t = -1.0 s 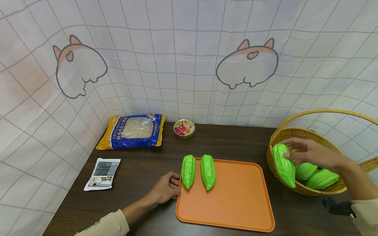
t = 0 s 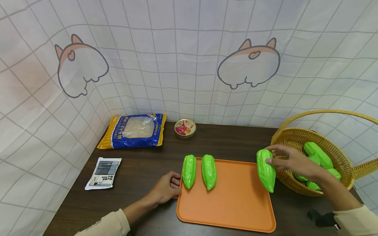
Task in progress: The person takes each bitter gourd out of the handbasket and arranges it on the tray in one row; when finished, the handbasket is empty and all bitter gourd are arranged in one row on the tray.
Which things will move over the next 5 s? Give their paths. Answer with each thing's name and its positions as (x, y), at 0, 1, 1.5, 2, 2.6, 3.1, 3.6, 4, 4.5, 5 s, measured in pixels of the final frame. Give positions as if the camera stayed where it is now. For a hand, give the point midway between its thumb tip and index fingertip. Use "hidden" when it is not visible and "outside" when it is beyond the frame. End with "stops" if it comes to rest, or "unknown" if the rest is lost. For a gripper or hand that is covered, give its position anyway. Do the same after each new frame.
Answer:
green bitter gourd: (266, 170) (250, 172) (242, 173) (233, 173) (224, 175) (222, 175) (219, 174) stops
right hand: (263, 153) (249, 157) (240, 158) (232, 158) (223, 160) (221, 162) stops

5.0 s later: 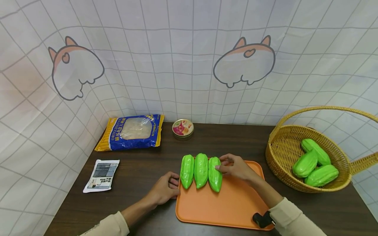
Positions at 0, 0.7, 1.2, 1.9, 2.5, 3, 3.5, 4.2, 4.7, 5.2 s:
green bitter gourd: (305, 164) (305, 164) (305, 164) (305, 164) (305, 164) (305, 164) (302, 162) (292, 160) stops
right hand: (216, 161) (230, 153) (249, 147) (279, 144) (294, 140) (296, 141) (290, 139) (288, 140) (284, 145) (282, 148)

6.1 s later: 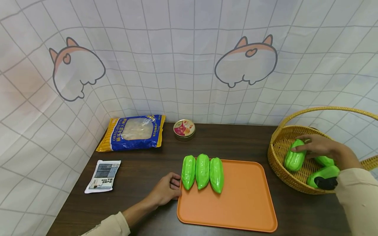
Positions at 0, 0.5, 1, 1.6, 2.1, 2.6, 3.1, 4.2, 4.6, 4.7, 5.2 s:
green bitter gourd: (295, 155) (298, 153) (301, 152) (304, 157) (297, 162) (281, 164) (265, 169) (245, 164) (242, 167) (242, 166) (241, 171)
right hand: (290, 142) (295, 141) (298, 140) (295, 143) (285, 148) (271, 150) (258, 162) (245, 157) (243, 158) (242, 156) (242, 161)

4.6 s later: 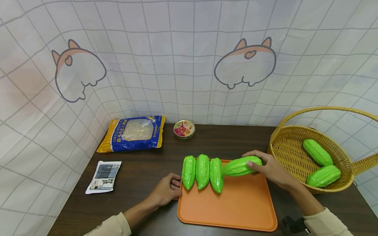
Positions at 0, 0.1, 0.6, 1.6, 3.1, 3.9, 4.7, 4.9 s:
green bitter gourd: (242, 167) (242, 166) (240, 170) (235, 176) (231, 176) stops
right hand: (243, 158) (242, 156) (241, 161) (232, 161) (231, 159) (240, 154) (273, 153) (280, 150)

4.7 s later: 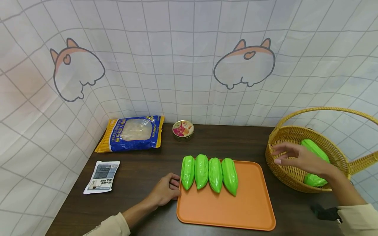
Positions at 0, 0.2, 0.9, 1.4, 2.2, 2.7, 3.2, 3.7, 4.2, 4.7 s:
green bitter gourd: (316, 150) (316, 150) (316, 150) (316, 153) (312, 153) (312, 153) (311, 151) (309, 147) stops
right hand: (271, 153) (278, 150) (293, 136) (299, 138) (299, 141) (297, 144) (297, 143) (296, 137) (297, 134) (295, 134)

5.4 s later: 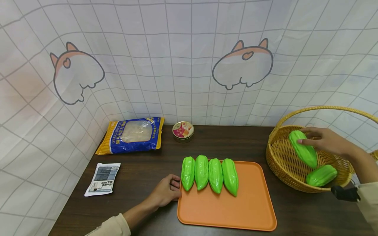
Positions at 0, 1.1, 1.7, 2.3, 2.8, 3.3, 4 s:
green bitter gourd: (303, 149) (299, 159) (292, 167) (282, 169) (269, 171) (256, 172) (246, 175)
right hand: (294, 135) (291, 142) (286, 148) (277, 150) (263, 151) (251, 154) (241, 159)

